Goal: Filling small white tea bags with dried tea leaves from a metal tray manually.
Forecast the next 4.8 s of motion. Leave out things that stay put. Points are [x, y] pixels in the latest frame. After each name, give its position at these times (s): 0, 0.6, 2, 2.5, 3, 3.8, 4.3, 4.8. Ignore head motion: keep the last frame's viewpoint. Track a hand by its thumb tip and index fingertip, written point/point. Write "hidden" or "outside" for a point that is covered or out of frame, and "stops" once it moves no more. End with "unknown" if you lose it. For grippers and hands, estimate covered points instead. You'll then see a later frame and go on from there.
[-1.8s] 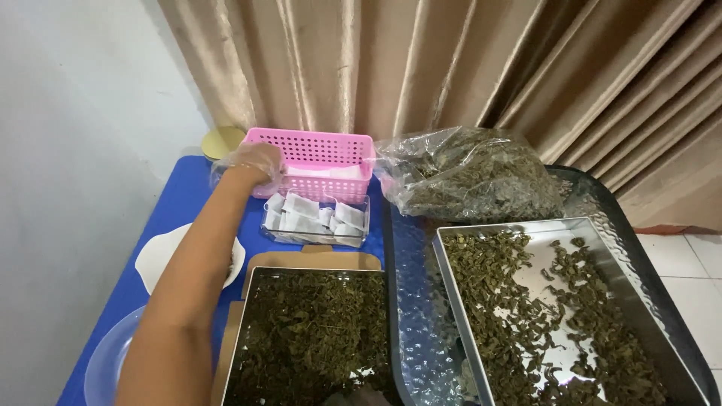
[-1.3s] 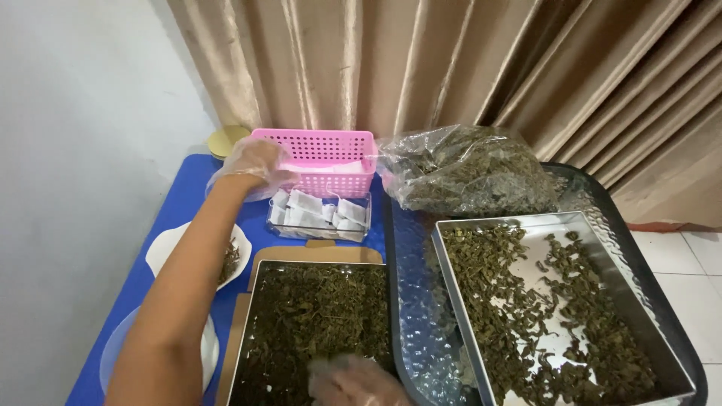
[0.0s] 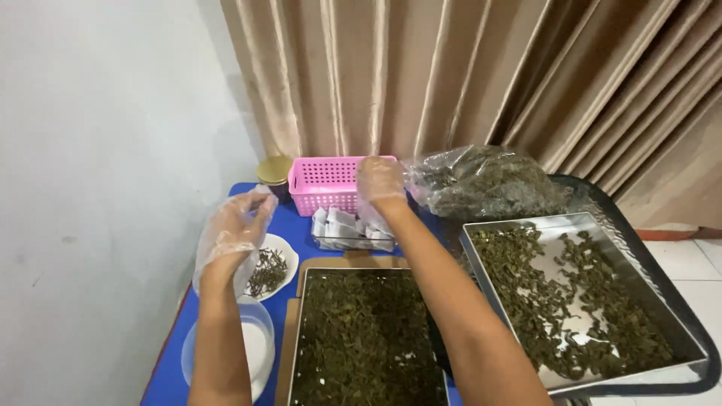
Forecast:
small white tea bag: hidden hidden [347, 182] [343, 181] [345, 165] [340, 260] [339, 281] [346, 292]
left hand: [270, 195]/[267, 196] [233, 182]/[238, 188] [244, 191]/[246, 186] [273, 209]/[275, 208] [323, 219]/[312, 202] [337, 280]/[331, 284] [352, 303]/[351, 294] [351, 307]/[345, 293]
right hand: [380, 164]/[378, 161] [368, 192]/[371, 189] [357, 171]/[353, 162] [370, 184]/[368, 181] [348, 163]/[351, 165] [363, 265]/[358, 245] [344, 298]/[348, 288] [353, 296]/[351, 292]

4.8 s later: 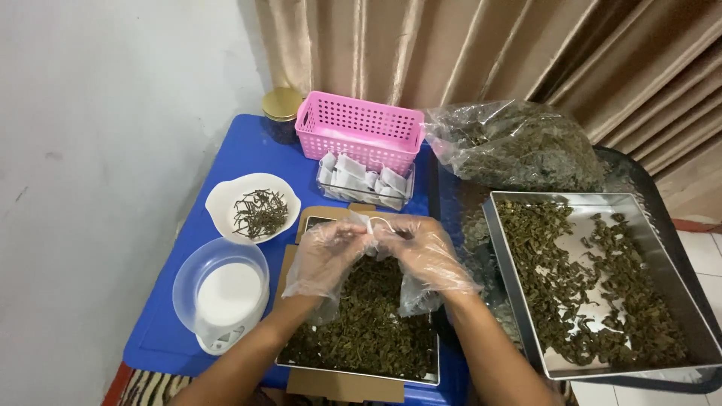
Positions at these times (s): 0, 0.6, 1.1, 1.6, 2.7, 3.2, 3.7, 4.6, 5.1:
small white tea bag: [368, 230] [372, 237] [372, 241] [373, 239] [373, 238] [371, 236] [367, 243] [362, 245] [354, 241]
left hand: [372, 246]/[367, 232] [369, 249]/[369, 240] [369, 252]/[367, 240] [374, 253]/[372, 241] [382, 258]/[372, 251] [377, 264]/[367, 207] [373, 250]/[360, 243] [373, 255]/[369, 246] [357, 253]/[361, 238]
right hand: [375, 235]/[372, 231] [370, 238]/[379, 249] [376, 244]/[376, 243] [374, 243]/[378, 247] [369, 243]/[368, 222] [376, 241]/[378, 221] [376, 233]/[378, 223] [364, 241]/[364, 222] [363, 248]/[365, 247]

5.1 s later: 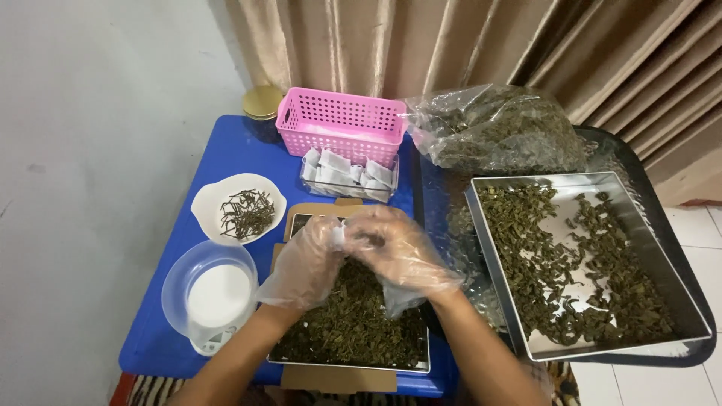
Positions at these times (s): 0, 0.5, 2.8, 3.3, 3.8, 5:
small white tea bag: [340, 236] [343, 244] [279, 224] [252, 217] [274, 226] hidden
left hand: [345, 248]/[348, 233] [368, 242]/[345, 238] [298, 226]/[291, 219] [267, 214]/[256, 215] [296, 240]/[272, 219] [325, 161]/[322, 149]
right hand: [347, 242]/[349, 241] [352, 248]/[350, 258] [361, 262]/[362, 264] [337, 224]/[338, 231] [332, 237]/[332, 237] [350, 234]/[346, 224]

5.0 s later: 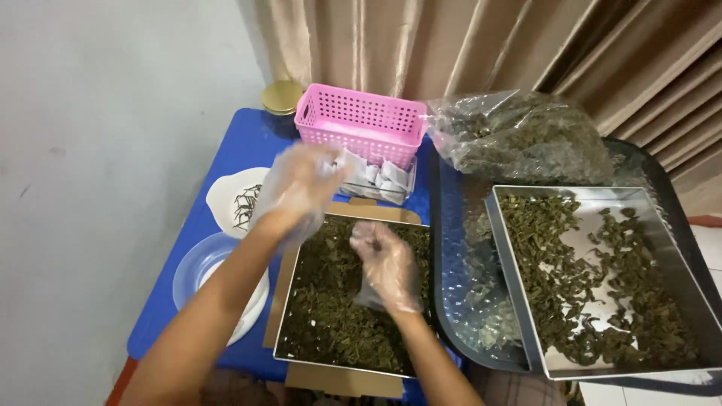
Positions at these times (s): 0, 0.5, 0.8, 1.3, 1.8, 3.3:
left hand: [338, 162]/[336, 150] [267, 222]/[291, 222] [247, 206]/[245, 206] [253, 194]/[234, 206] [311, 268]/[307, 271] [321, 258]/[315, 260]
right hand: [360, 238]/[357, 228] [317, 242]/[316, 241] [312, 301]/[309, 308] [332, 281]/[330, 286] [327, 271]/[327, 254] [313, 259]/[323, 239]

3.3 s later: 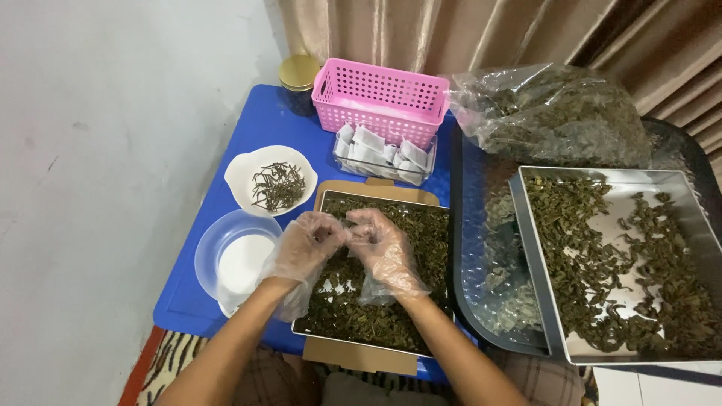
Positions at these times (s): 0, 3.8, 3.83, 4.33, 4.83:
left hand: [345, 233]/[338, 235] [357, 243]/[345, 231] [359, 244]/[344, 239] [369, 261]/[367, 256] [373, 257]/[365, 257]
right hand: [337, 234]/[347, 214] [364, 293]/[360, 296] [366, 287]/[362, 290] [381, 255]/[383, 247] [380, 251]/[383, 237]

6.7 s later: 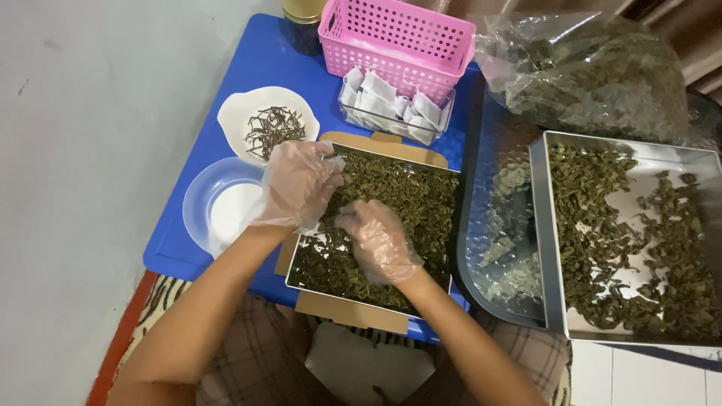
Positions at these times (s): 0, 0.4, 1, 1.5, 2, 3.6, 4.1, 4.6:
left hand: [334, 183]/[335, 174] [334, 183]/[337, 169] [345, 179]/[343, 161] [363, 207]/[361, 205] [356, 202]/[344, 205] [352, 215]/[365, 199] [359, 213]/[366, 202] [370, 200]/[365, 200]
right hand: [380, 228]/[365, 205] [353, 232]/[326, 219] [362, 216]/[362, 200] [372, 209]/[381, 187] [377, 216]/[389, 193] [438, 184]/[417, 168] [394, 193]/[400, 195] [371, 205]/[368, 210]

